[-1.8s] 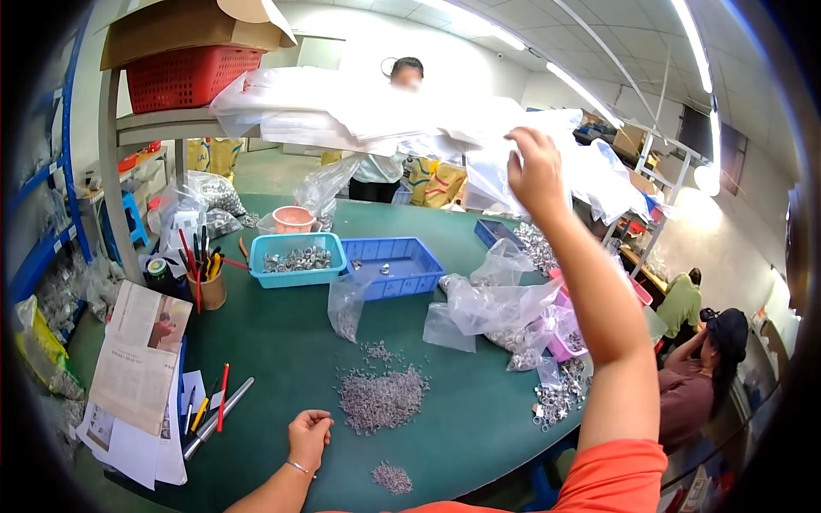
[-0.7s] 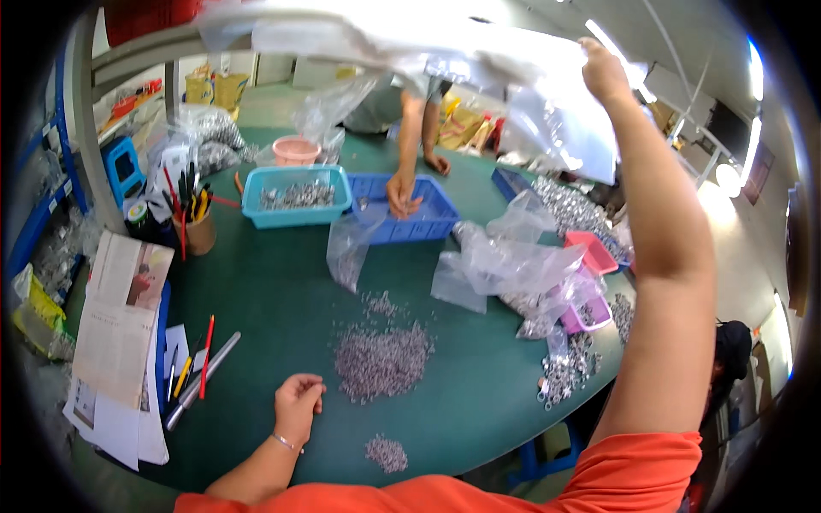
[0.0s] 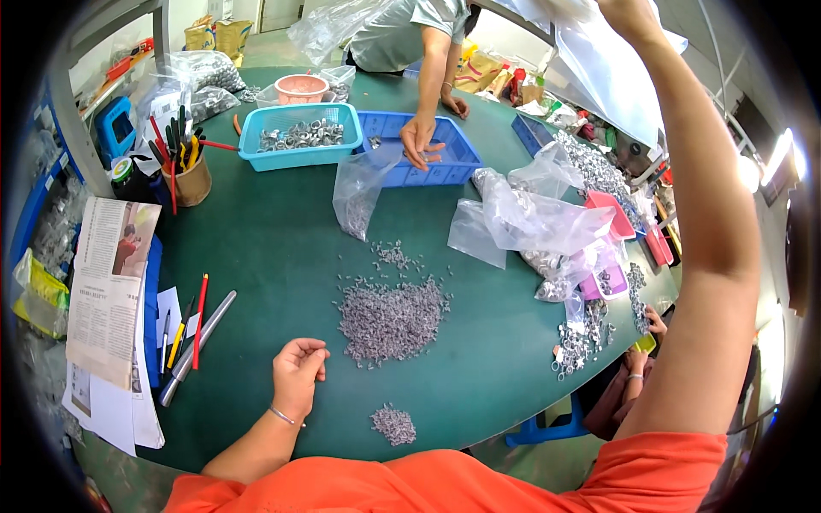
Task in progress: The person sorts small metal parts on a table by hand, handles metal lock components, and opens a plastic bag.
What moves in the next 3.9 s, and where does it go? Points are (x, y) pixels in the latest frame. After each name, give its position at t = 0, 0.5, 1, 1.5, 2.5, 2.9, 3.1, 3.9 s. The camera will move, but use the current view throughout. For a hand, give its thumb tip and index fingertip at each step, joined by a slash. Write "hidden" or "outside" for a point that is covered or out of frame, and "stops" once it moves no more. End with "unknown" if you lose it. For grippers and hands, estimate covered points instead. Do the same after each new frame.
clear plastic bag: (603, 54) (598, 43) (591, 29) (582, 12) (639, 75) (389, 348) (351, 350) (374, 342)
left hand: (322, 351)/(323, 346) (322, 352)/(322, 345) (322, 352)/(321, 347) (322, 352)/(321, 347) (325, 352)/(325, 346) (354, 386)/(354, 348) (325, 363)/(341, 339) (302, 360)/(316, 349)
right hand: outside (444, 153)/(442, 134) (446, 132)/(445, 108) outside (692, 63)/(685, 56) (430, 244)/(419, 259) (395, 263)/(380, 275) (448, 293)/(436, 298)

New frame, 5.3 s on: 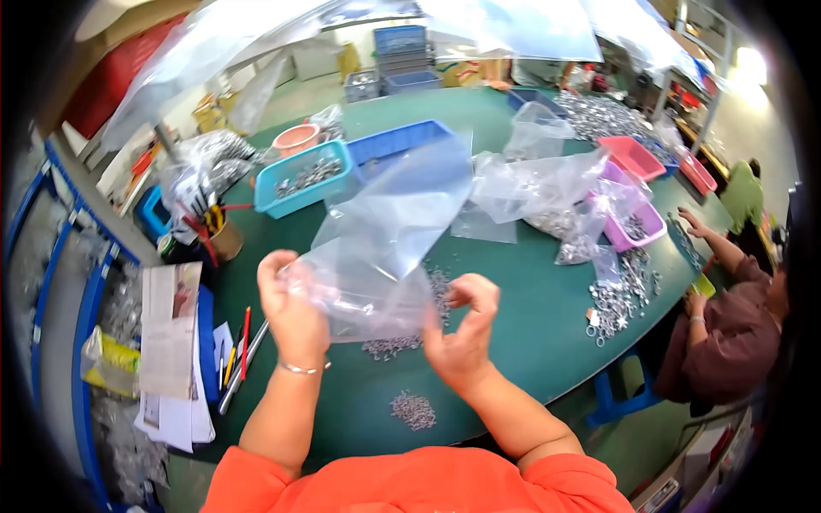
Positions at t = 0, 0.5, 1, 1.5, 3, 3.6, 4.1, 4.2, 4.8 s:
clear plastic bag: (382, 250) (387, 298) (383, 305) (381, 254) (462, 267) (462, 267) (462, 267) (464, 261) (474, 251)
small pile of grey metal parts: (413, 410) (413, 410) (413, 410) (413, 410) (413, 410) (400, 454) (391, 484) (379, 485) (469, 259)
left hand: (313, 269)/(306, 258) (327, 284)/(330, 273) (308, 361)/(314, 322) (318, 249)/(320, 221) (361, 447)/(377, 452) (404, 448)/(424, 441) (398, 467)/(404, 478) (385, 467)/(392, 478) (474, 232)/(476, 233)
right hand: (415, 317)/(436, 306) (450, 334)/(447, 357) (482, 254)/(481, 284) (410, 288)/(398, 252) (421, 380)/(404, 368) (396, 466)/(387, 465) (474, 316)/(490, 283) (487, 292)/(505, 254) (512, 267)/(520, 246)

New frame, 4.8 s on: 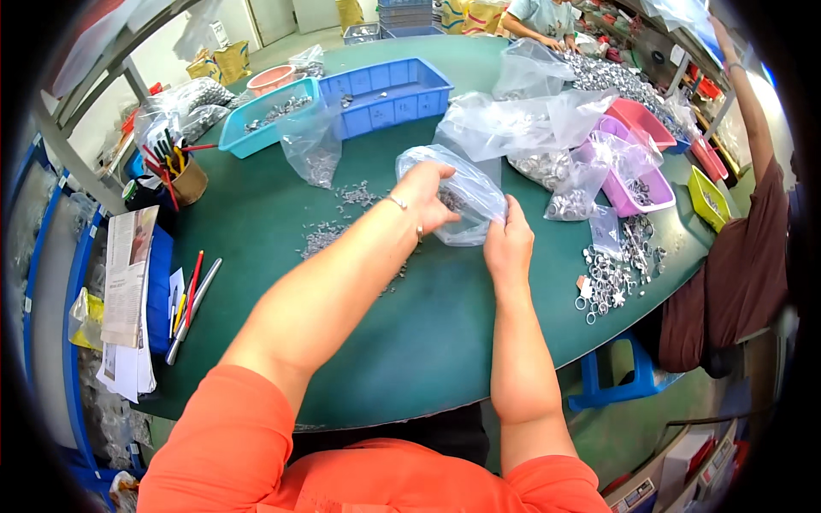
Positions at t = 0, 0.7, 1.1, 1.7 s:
large pile of grey metal parts: (344, 244) (359, 255) (365, 261) (360, 273)
left hand: (454, 167)/(459, 172) (348, 298)/(354, 286) (333, 269)/(333, 262) (377, 195)/(385, 187)
right hand: (498, 215)/(510, 193) (389, 285)/(381, 260) (430, 250)/(424, 224) (395, 217)/(406, 194)

